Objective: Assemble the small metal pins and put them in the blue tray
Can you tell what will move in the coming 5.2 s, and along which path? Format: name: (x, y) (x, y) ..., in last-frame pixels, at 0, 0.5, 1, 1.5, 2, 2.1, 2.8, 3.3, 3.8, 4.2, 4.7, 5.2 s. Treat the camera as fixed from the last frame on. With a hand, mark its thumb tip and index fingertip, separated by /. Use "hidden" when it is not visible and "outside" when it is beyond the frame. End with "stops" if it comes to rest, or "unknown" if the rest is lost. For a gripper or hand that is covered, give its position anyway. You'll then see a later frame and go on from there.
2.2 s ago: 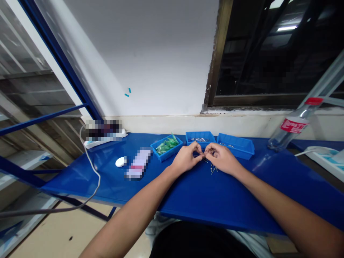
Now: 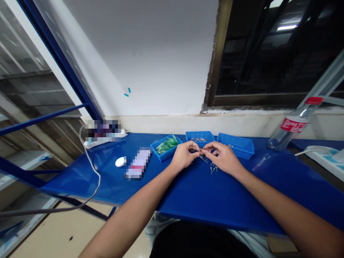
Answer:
small metal pin: (202, 150) (203, 148) (207, 145) hidden hidden hidden hidden hidden hidden hidden hidden hidden
small metal pin: hidden hidden hidden hidden (201, 154) (201, 153) (202, 152) (205, 150) (201, 151) (206, 152) (201, 149) (208, 144)
left hand: (203, 154)/(199, 153) (203, 147)/(195, 144) (203, 158)/(203, 153) (199, 158)/(202, 158) (197, 155)/(201, 155) (197, 154)/(201, 154) (198, 152)/(202, 144) (204, 152)/(206, 145) (200, 154)/(202, 141) (202, 156)/(205, 140) (199, 147)/(200, 140) (205, 163)/(206, 159)
right hand: (205, 151)/(204, 151) (204, 151)/(203, 154) (206, 143)/(206, 148) (204, 148)/(206, 154) (205, 149)/(205, 153) (205, 149)/(205, 152) (208, 155)/(205, 150) (208, 151)/(207, 149) (203, 152)/(203, 153) (208, 151)/(208, 153) (203, 150)/(202, 153) (208, 141)/(208, 148)

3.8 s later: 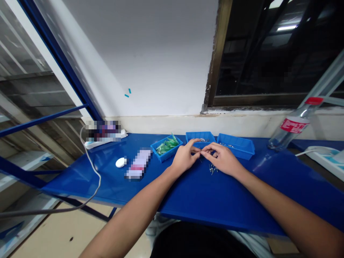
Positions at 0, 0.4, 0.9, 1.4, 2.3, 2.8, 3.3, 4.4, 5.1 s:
small metal pin: (202, 151) (206, 153) (201, 149) (209, 145) hidden hidden hidden hidden hidden
left hand: (200, 154)/(202, 141) (202, 156)/(206, 141) (199, 148)/(200, 141) (205, 163)/(207, 159) (200, 148)/(200, 141) (203, 147)/(200, 142) (204, 147)/(201, 139) (206, 150)/(204, 145) (202, 153)/(206, 151)
right hand: (203, 153)/(203, 153) (209, 151)/(208, 154) (203, 151)/(203, 153) (208, 142)/(208, 149) (203, 152)/(204, 150) (202, 152)/(207, 151) (204, 151)/(206, 146) (208, 150)/(206, 147) (205, 153)/(203, 153)

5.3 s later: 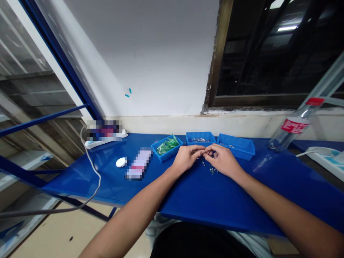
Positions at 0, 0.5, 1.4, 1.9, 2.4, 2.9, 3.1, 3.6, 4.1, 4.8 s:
left hand: (205, 152)/(207, 150) (204, 151)/(204, 148) (197, 144)/(198, 140) (197, 144)/(199, 140) (201, 147)/(202, 145) (204, 153)/(206, 151) (202, 155)/(204, 151) (202, 156)/(204, 148) (205, 153)/(206, 154) (202, 153)/(204, 149)
right hand: (205, 154)/(204, 155) (206, 150)/(206, 150) (201, 154)/(202, 153) (195, 167)/(188, 166) (205, 155)/(202, 154) (206, 154)/(204, 154) (205, 152)/(204, 152) (205, 156)/(206, 153) (206, 154)/(204, 152) (206, 155)/(204, 152)

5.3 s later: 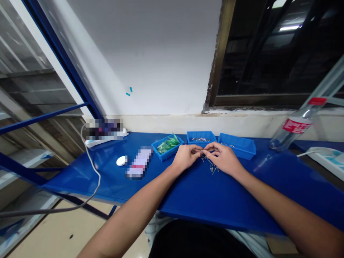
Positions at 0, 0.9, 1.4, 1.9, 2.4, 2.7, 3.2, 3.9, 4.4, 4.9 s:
small metal pin: (203, 151) (224, 142) hidden hidden hidden hidden hidden hidden hidden hidden
small metal pin: hidden hidden (202, 156) (204, 150) (203, 151) (203, 151) (207, 149) (202, 152) (203, 153) (203, 148)
left hand: (203, 154)/(204, 152) (209, 165)/(209, 159) (200, 158)/(204, 157) (201, 154)/(204, 148) (203, 152)/(200, 144) (202, 154)/(200, 145) (206, 151)/(204, 145) (201, 156)/(204, 140) (202, 157)/(208, 143) (202, 148)/(200, 141)
right hand: (205, 152)/(205, 151) (226, 142)/(225, 144) (216, 145)/(215, 145) (208, 152)/(206, 152) (207, 151)/(205, 153) (207, 151)/(206, 151) (210, 153)/(206, 150) (205, 154)/(203, 155) (208, 156)/(206, 156) (207, 151)/(205, 156)

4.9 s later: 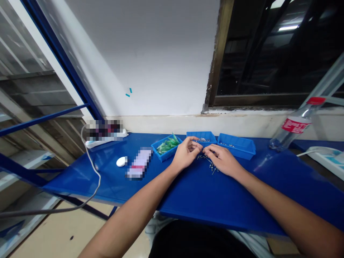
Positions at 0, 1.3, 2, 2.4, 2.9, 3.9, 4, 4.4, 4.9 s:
small metal pin: hidden (200, 155) (201, 150) (202, 148) (204, 146) (204, 151) stops
left hand: (202, 148)/(200, 141) (196, 157)/(203, 154) (198, 153)/(200, 148) (205, 152)/(200, 145) (204, 146)/(202, 144) (202, 153)/(205, 153) stops

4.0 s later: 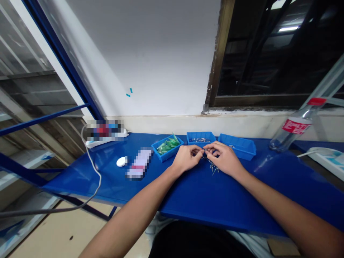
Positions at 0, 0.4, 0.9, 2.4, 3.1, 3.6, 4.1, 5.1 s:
small metal pin: hidden hidden hidden (202, 153) (204, 150) (205, 150) (204, 151) (219, 139)
left hand: (203, 153)/(204, 154) (203, 153)/(205, 153) (203, 155)/(206, 153) (198, 156)/(205, 154) (202, 154)/(206, 147) (205, 152)/(206, 145) (202, 155)/(205, 153) (216, 173)/(219, 160)
right hand: (207, 153)/(204, 151) (207, 152)/(202, 151) (205, 152)/(206, 151) (208, 153)/(206, 152) (205, 153)/(207, 152) (207, 153)/(205, 150) (205, 152)/(206, 151) (221, 144)/(218, 142)

